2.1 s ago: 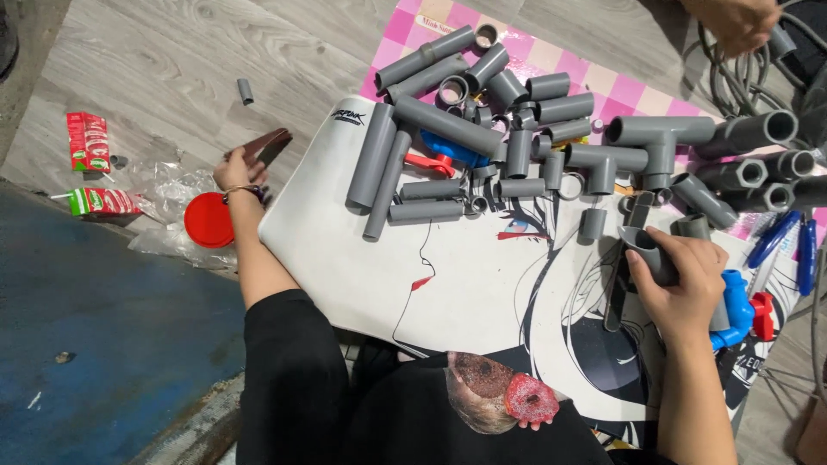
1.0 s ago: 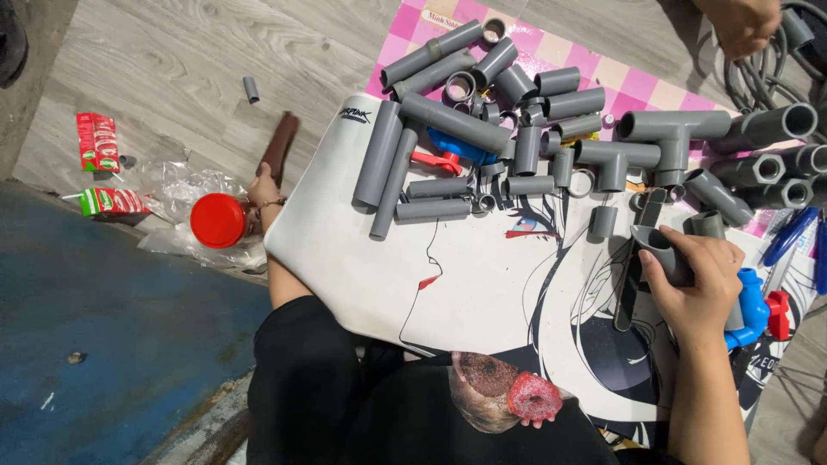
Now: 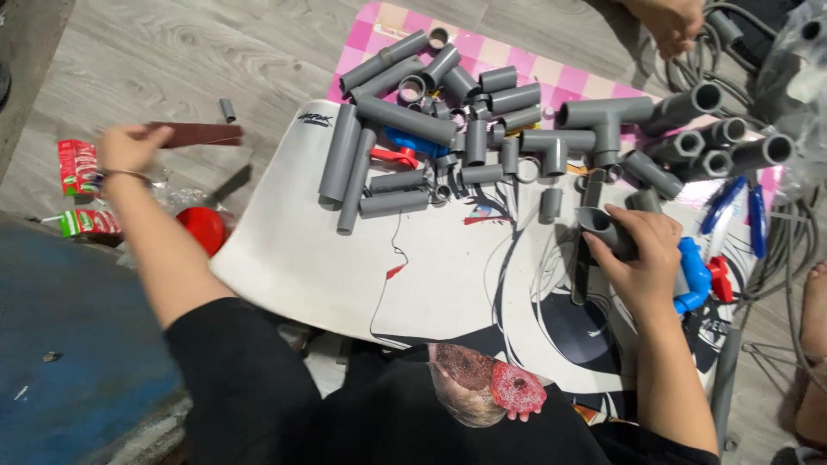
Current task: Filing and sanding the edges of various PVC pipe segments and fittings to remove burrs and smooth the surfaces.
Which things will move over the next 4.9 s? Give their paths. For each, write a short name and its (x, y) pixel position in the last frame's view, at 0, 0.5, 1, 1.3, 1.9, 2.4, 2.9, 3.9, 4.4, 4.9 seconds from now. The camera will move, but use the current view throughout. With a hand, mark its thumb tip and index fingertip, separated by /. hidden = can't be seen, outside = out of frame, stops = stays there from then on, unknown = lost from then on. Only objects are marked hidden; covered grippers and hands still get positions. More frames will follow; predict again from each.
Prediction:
reddish-brown sandpaper strip: (194, 134) (461, 186) (446, 238) stops
gray PVC pipe with angled cut: (606, 232) (616, 231) (617, 234) (609, 235) (596, 233) (561, 244) (536, 237) (536, 249) (541, 266) (542, 256)
left hand: (168, 133)/(145, 134) (416, 162)/(400, 133) (446, 196)/(418, 184) (408, 44)/(378, 79) (521, 189)/(503, 190) (535, 233)/(554, 186) (543, 263)/(552, 188) (530, 277)/(543, 196) (535, 282)/(554, 201) (536, 276)/(554, 213)
right hand: (588, 239)/(607, 210) (598, 228)/(617, 206) (594, 231)/(617, 208) (588, 234)/(608, 210) (578, 237)/(591, 212) (584, 236)/(551, 216) (553, 236)/(548, 199) (579, 218)/(565, 215) (568, 244)/(547, 253) (606, 218)/(578, 236)

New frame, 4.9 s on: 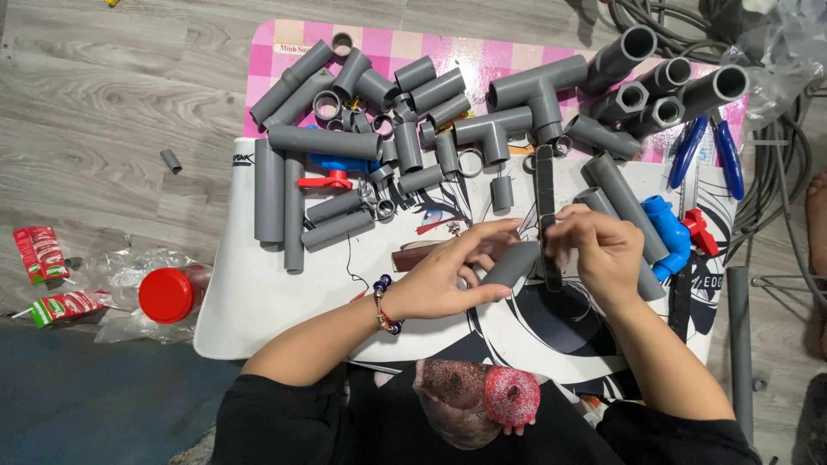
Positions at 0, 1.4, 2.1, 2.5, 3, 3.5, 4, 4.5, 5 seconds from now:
gray PVC pipe with angled cut: (509, 267) (508, 259) (508, 260) (504, 254) (516, 255) (500, 226) (502, 228) (502, 228) (531, 258)
left hand: (506, 290)/(515, 219) (509, 287)/(511, 228) (518, 290)/(521, 225) (511, 282)/(513, 214) (511, 273)/(511, 248) (495, 231)/(474, 236) (592, 108)/(614, 89) (491, 209)/(484, 173) (517, 271)/(517, 239)
right hand: (571, 214)/(548, 236) (523, 243)/(526, 225) (521, 244)/(530, 240) (548, 223)/(549, 225) (545, 215)/(551, 201) (587, 197)/(579, 220) (657, 35)/(561, 15) (616, 210)/(606, 187) (560, 262)/(574, 232)

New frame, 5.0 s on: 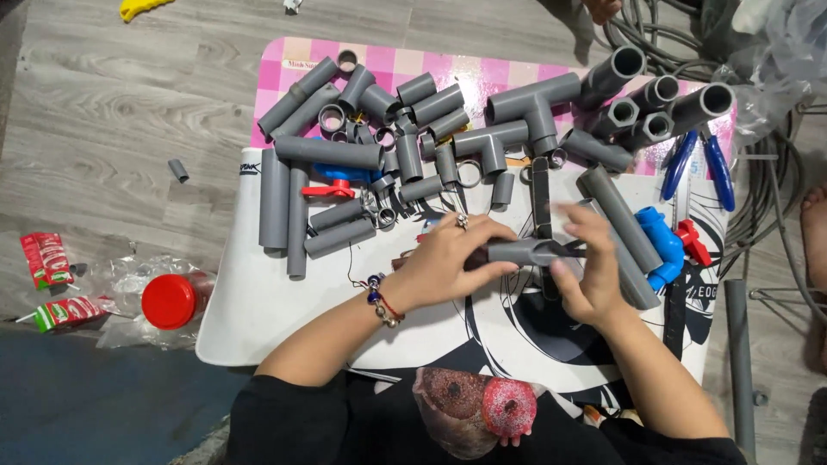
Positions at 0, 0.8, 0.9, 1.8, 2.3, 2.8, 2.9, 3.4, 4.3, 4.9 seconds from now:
gray PVC pipe with angled cut: (522, 253) (490, 234) (493, 237) (479, 211) (487, 223) (502, 246) (500, 245) (493, 236) (489, 235) (486, 232)
left hand: (510, 270)/(512, 238) (494, 236)/(489, 224) (502, 242)/(492, 229) (486, 227)/(489, 198) (486, 225)/(493, 177) (509, 254)/(519, 214) (505, 251)/(517, 211) (494, 234)/(507, 198) (499, 246)/(492, 202) (500, 243)/(502, 199)
right hand: (552, 261)/(565, 231) (538, 271)/(531, 281) (520, 270)/(526, 260) (574, 241)/(541, 246) (540, 251)/(544, 239) (503, 294)/(524, 274) (511, 280)/(526, 266) (519, 263)/(513, 271) (509, 271)/(488, 274) (525, 269)/(495, 285)

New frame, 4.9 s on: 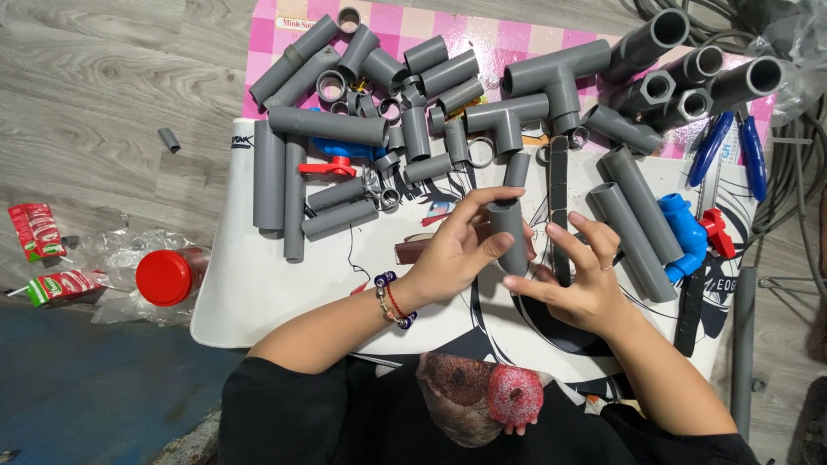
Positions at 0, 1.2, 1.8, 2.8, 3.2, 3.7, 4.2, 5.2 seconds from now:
gray PVC pipe with angled cut: (508, 235) (514, 240) (514, 243) (510, 235) (512, 239) (510, 236) (497, 233) (556, 267)
left hand: (517, 240)/(520, 191) (518, 238)/(527, 186) (506, 229)/(533, 189) (507, 222)/(529, 184) (514, 230)/(531, 192) (505, 213)/(529, 201) (483, 196)/(524, 189) (535, 306)/(566, 256)
right hand: (539, 265)/(506, 281) (560, 268)/(525, 299) (543, 256)/(514, 264) (574, 256)/(557, 267) (586, 225)/(612, 207) (534, 248)/(494, 256) (569, 246)/(566, 247) (582, 275)/(592, 276)

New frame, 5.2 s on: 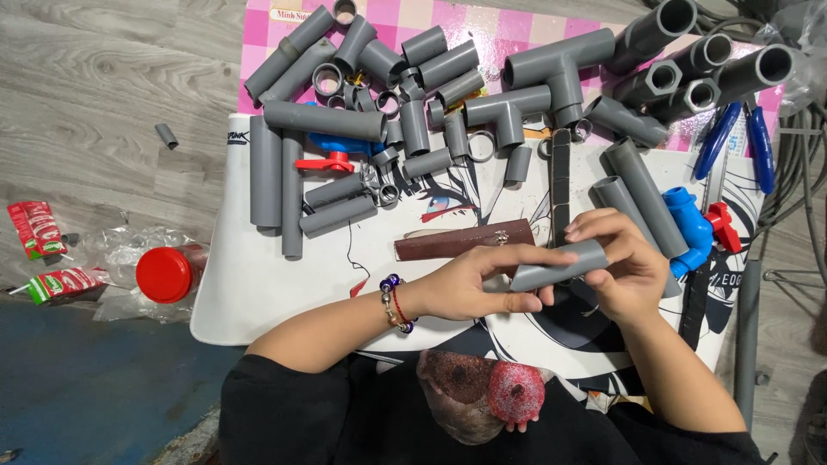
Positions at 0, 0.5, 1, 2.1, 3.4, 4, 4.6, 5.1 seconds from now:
gray PVC pipe with angled cut: (558, 266) (560, 264) (548, 240) (545, 250) (494, 222) (455, 210) (455, 210) (454, 199)
left hand: (537, 307)/(569, 255) (510, 260)/(569, 252) (516, 265)/(553, 257) (536, 291)/(554, 272) (506, 227)/(514, 207) outside (344, 55)/(338, 17) (461, 201)/(435, 186)
right hand: (585, 274)/(596, 274) (587, 274)/(594, 269) (579, 230)/(589, 246) (538, 298)/(612, 267) (608, 212)/(614, 195) (400, 168)/(306, 18) (659, 161)/(672, 145) (555, 240)/(583, 243)

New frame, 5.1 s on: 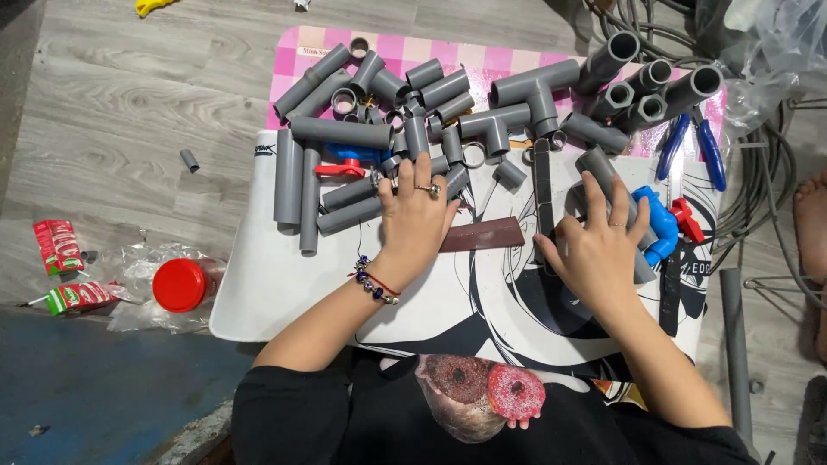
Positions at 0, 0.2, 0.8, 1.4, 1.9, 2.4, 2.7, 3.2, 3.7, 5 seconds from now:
gray PVC pipe with angled cut: (452, 182) (452, 181) (448, 177) (446, 177) (490, 160) (468, 135) (461, 131) (458, 131) (459, 138) (477, 166)
long black nail file: (544, 205) (552, 204) (560, 226) (585, 213) (637, 140) (623, 156) (611, 225) (599, 214) (638, 168) (499, 246)
left hand: (457, 201)/(435, 186) (449, 197)/(433, 183) (451, 195)/(436, 176) (449, 196)/(434, 178) (487, 187)/(484, 156) (453, 160)/(450, 116) (447, 161)/(441, 116) (449, 162)/(443, 115) (457, 174)/(447, 120) (487, 200)/(489, 145)
right hand: (541, 234)/(566, 234) (565, 228)/(574, 234) (572, 264)/(581, 268) (583, 257)/(593, 265) (645, 199)/(637, 204) (623, 213)/(620, 209) (604, 273)/(609, 271) (603, 258)/(606, 258) (649, 222)/(644, 223) (536, 201)/(532, 209)

